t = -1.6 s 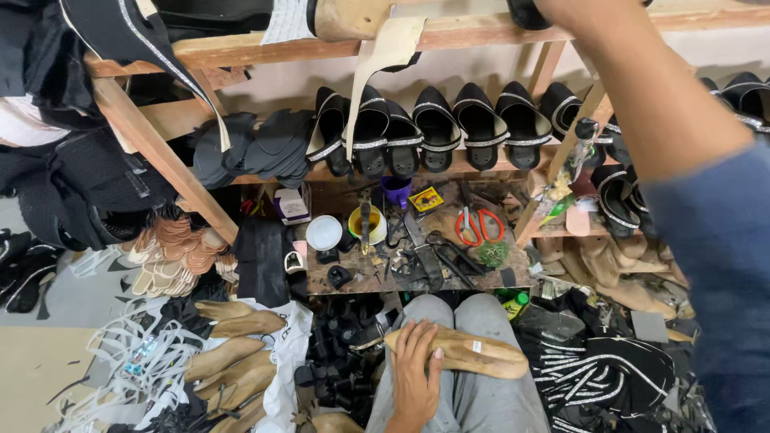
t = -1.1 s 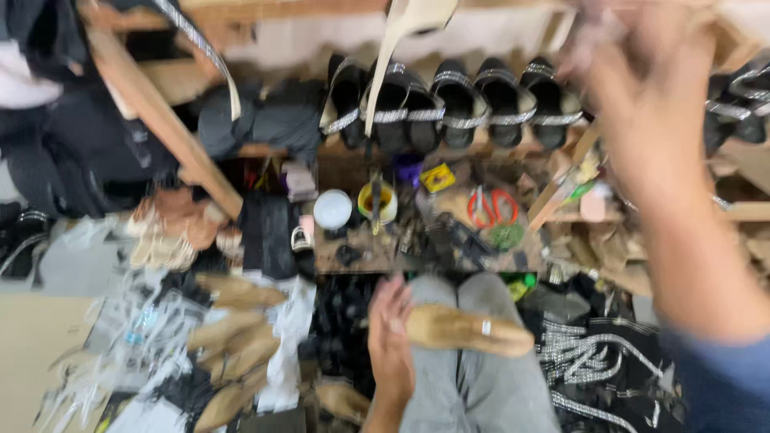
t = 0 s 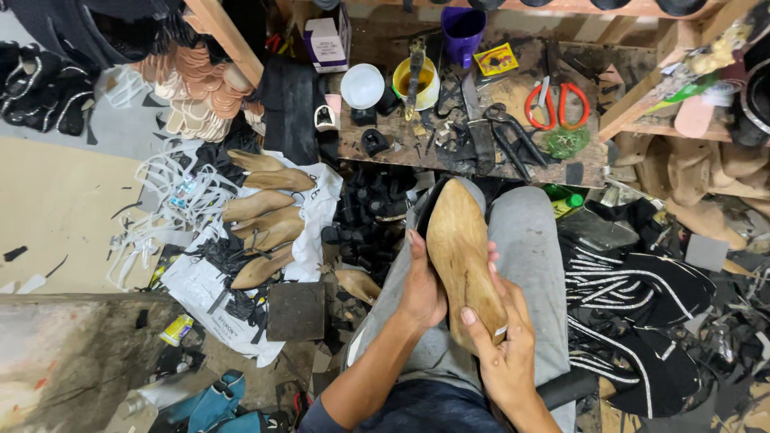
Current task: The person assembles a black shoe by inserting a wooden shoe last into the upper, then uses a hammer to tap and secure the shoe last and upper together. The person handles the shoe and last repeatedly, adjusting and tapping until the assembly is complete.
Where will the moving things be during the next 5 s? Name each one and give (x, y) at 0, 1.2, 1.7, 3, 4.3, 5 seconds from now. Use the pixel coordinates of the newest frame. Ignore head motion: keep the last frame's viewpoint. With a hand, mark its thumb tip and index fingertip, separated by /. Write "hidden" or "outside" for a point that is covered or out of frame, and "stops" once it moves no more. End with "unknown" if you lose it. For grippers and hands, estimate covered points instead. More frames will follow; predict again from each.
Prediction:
wooden shoe last: (463, 262) (434, 218) (434, 214) (466, 247) (449, 204) (505, 212)
black insole: (423, 216) hidden hidden hidden hidden (490, 197)
left hand: (404, 236)/(479, 228) (402, 179)/(457, 187) (400, 177)/(452, 181) (461, 259)/(500, 222) (442, 180)/(460, 173) (517, 178)/(528, 141)
right hand: (467, 310)/(488, 268) (479, 297)/(479, 247) (469, 292)/(479, 251) (486, 345)/(482, 274) (495, 287)/(530, 234) (518, 247)/(492, 208)

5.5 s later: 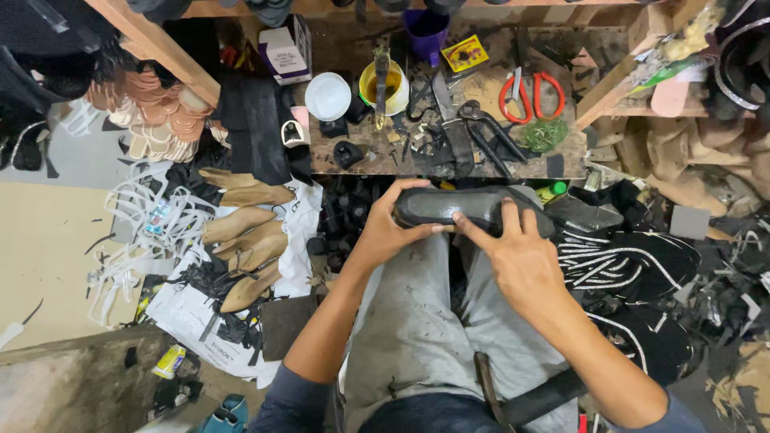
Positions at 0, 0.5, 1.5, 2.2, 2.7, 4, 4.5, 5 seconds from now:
wooden shoe last: (472, 227) (464, 232) (456, 232) (454, 235) hidden (464, 243) stops
black insole: (472, 209) (464, 214) (430, 211) (426, 215) (419, 214) (464, 222) stops
black-handled hammer: (535, 401) (535, 401) (535, 401) (535, 401) (535, 401) (517, 412) (524, 291) (569, 302)
left hand: (438, 227)/(428, 181) (431, 234)/(422, 193) (434, 238)/(426, 193) (437, 240)/(427, 193) (437, 237)/(426, 193) (429, 242)/(421, 197) stops
right hand: (502, 250)/(458, 214) (511, 190)/(483, 176) (443, 197)/(429, 186) (431, 206)/(432, 197) (428, 205)/(423, 196) (548, 416)/(516, 369) (477, 272)/(485, 256) (531, 306)/(529, 282)

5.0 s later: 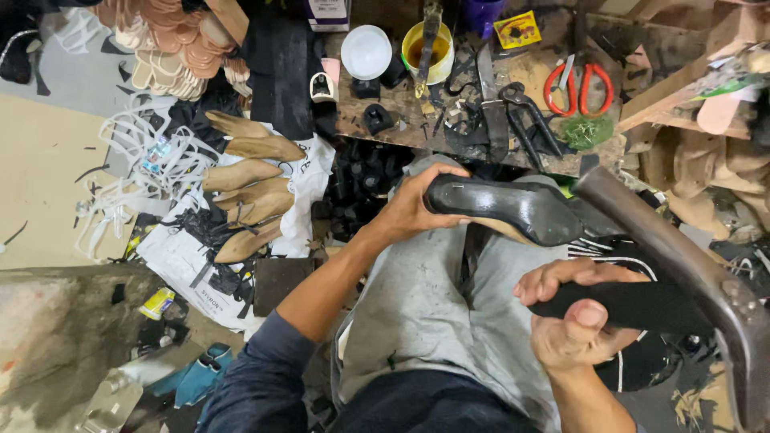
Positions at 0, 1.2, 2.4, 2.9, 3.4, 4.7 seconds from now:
wooden shoe last: (499, 229) (503, 229) (518, 290) (491, 346) (488, 236) (392, 232)
black insole: (503, 204) (508, 204) (498, 199) (497, 275) hidden hidden
black-handled hammer: (644, 307) (522, 262) (519, 380) stops
left hand: (463, 224)/(465, 177) (463, 219)/(467, 172) (530, 283)/(567, 231) (484, 324)/(499, 279) (436, 207)/(441, 180) (397, 202)/(400, 207)
right hand: (580, 304)/(574, 279) (504, 283)/(501, 288) (472, 363)/(550, 323) (512, 313)/(532, 278) (562, 218)/(553, 235) (652, 278)/(685, 296)

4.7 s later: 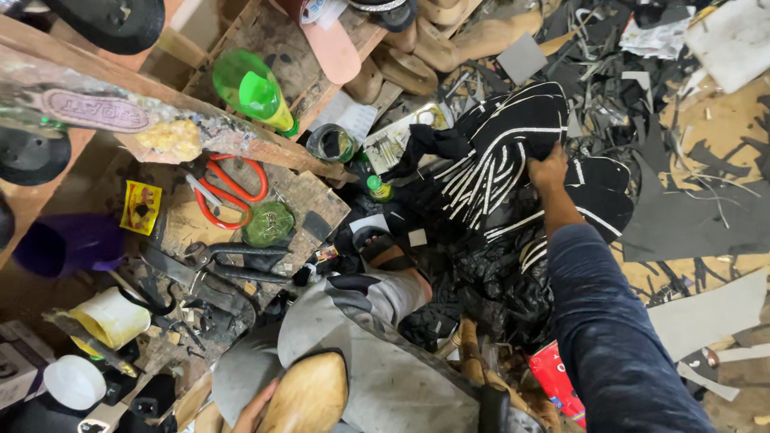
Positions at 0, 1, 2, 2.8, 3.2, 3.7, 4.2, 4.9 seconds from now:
wooden shoe last: (306, 397) (294, 415) (295, 415) (297, 415) (298, 410) outside outside outside
black upper with rhinestone trim: hidden (591, 174) (589, 189) (593, 201) (618, 206) (553, 250) outside outside
black upper with rhinestone trim: (598, 198) (584, 218) (511, 162) stops
left hand: (277, 379)/(293, 363) (264, 391)/(285, 383) (260, 395)/(280, 382) (267, 410)/(277, 383) (271, 407)/(283, 381) outside/(276, 392) outside outside
right hand: (520, 150)/(560, 126) (594, 233)/(603, 231) (561, 209)/(605, 217) (592, 225)/(606, 228) (640, 232)/(682, 221) (592, 303)/(577, 269) outside outside

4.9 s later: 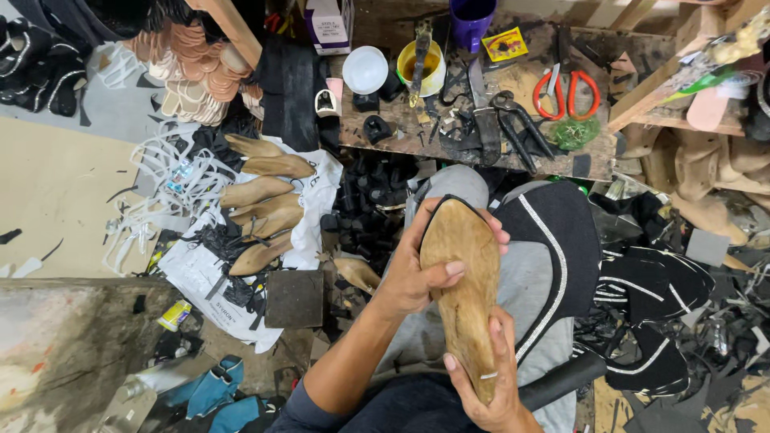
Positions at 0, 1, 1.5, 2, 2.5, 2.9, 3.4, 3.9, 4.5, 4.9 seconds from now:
wooden shoe last: (464, 289) (432, 299) (440, 359) (453, 392) (459, 396) (466, 402) (459, 388) (459, 388) (459, 394) (453, 267)
black upper with rhinestone trim: (553, 247) (622, 215) (436, 287) (454, 315) (467, 318) (478, 342) (469, 304) (470, 305) (471, 308) (477, 178)
left hand: (462, 265)/(469, 207) (427, 257)/(428, 241) (421, 282)/(431, 268) (443, 312)/(443, 275) (436, 328)/(436, 319) (437, 364)/(422, 352) (429, 308)/(425, 310) (431, 308)/(430, 308) (453, 331)/(438, 287) (436, 194)/(428, 149)
right hand: (454, 356)/(494, 319) (656, 275)/(636, 269) (473, 311)/(470, 289) (481, 316)/(489, 316) (501, 337)/(513, 343) (509, 370)/(525, 376) (499, 317)/(504, 321) (498, 320)/(504, 323) (495, 325)/(506, 334) (507, 196)/(523, 198)

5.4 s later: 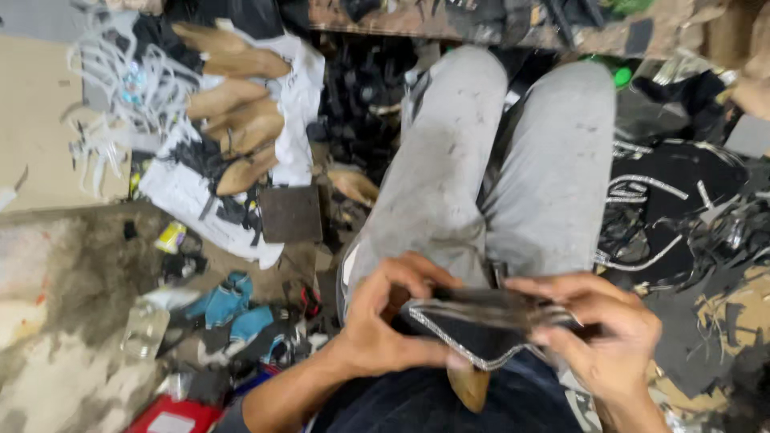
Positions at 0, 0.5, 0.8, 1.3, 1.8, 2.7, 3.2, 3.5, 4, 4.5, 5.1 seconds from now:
wooden shoe last: (469, 379) (468, 352) (462, 317) (458, 315) (448, 322) (353, 364) (346, 372) (351, 373) (359, 369) (436, 327) (489, 357)
black upper with rhinestone trim: (481, 327) (496, 268) (476, 222) (470, 221) (461, 224) (363, 280) (358, 283) (360, 286) (362, 290) (434, 227) (490, 266)
left hand: (459, 361)/(431, 298) (461, 311)/(441, 270) (453, 249)/(454, 217) (451, 245)/(450, 209) (418, 240)/(422, 217) (319, 262)/(341, 250) (306, 257)/(341, 257) (313, 257)/(351, 262) (324, 245)/(345, 235) (406, 252)/(410, 233) (463, 296)/(458, 288)
right hand: (529, 327)/(550, 324) (530, 293)/(549, 290) (512, 239)/(522, 243) (506, 234)/(518, 241) (492, 236)/(505, 237) (440, 316)/(439, 319) (438, 324)/(439, 331) (437, 325)/(438, 330) (434, 331)/(400, 298) (516, 212)/(489, 172) (487, 166)/(516, 199)

